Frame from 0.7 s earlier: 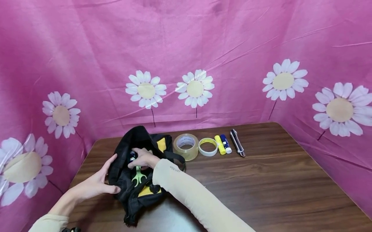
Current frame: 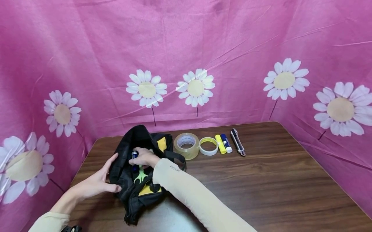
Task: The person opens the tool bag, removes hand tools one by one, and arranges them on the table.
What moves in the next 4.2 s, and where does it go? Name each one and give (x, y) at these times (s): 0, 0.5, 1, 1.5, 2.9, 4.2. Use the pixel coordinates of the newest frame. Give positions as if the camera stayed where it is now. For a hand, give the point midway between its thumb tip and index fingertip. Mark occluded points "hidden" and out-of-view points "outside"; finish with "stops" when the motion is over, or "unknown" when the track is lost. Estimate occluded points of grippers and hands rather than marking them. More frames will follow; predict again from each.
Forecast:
blue glue stick with white end: (135, 159) (136, 164) (134, 163) (135, 157) (249, 134) (246, 141)
right hand: (133, 158) (135, 161) (133, 156) (132, 150) (251, 125) (252, 134)

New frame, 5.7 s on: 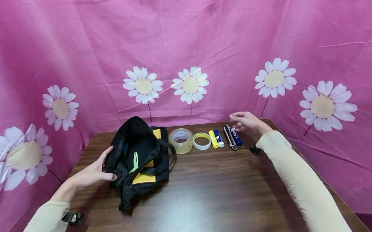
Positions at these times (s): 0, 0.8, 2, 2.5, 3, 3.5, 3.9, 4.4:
right hand: (235, 117) (133, 137) (135, 161) (136, 163) (134, 171) (135, 169) (136, 170) (135, 167)

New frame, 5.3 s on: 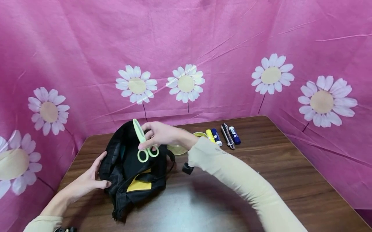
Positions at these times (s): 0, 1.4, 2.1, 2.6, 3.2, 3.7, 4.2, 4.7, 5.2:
light green scissors: (143, 141) (243, 116) (247, 137) (243, 138) stops
left hand: (108, 168) (116, 170) (117, 171) (118, 171) (118, 170) (111, 167) (113, 162) (110, 157) (108, 152)
right hand: (141, 143) (244, 114) (250, 136) (249, 140) (248, 140) (251, 135) (223, 114) (171, 110) (123, 112)

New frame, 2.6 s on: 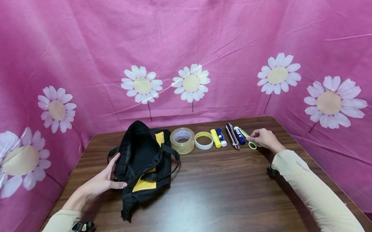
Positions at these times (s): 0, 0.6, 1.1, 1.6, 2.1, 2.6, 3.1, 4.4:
black and yellow tool bag: (141, 167) (141, 167) (139, 165) (139, 163) (138, 162) (137, 162) (136, 160) (132, 163)
left hand: (124, 169) (124, 169) (118, 166) (119, 161) (116, 155) (114, 151) (113, 150) (106, 153)
right hand: (254, 140) (253, 140) (256, 135) (229, 114) (177, 110) (130, 111) (123, 128) (128, 150)

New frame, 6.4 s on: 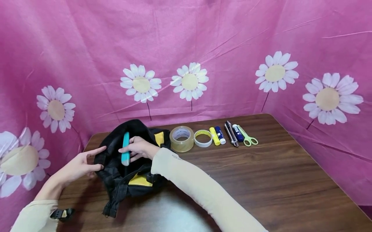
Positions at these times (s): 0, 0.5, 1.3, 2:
teal utility knife: (126, 149) (134, 143) (208, 112) (264, 129)
right hand: (123, 151) (131, 143) (208, 110) (265, 125)

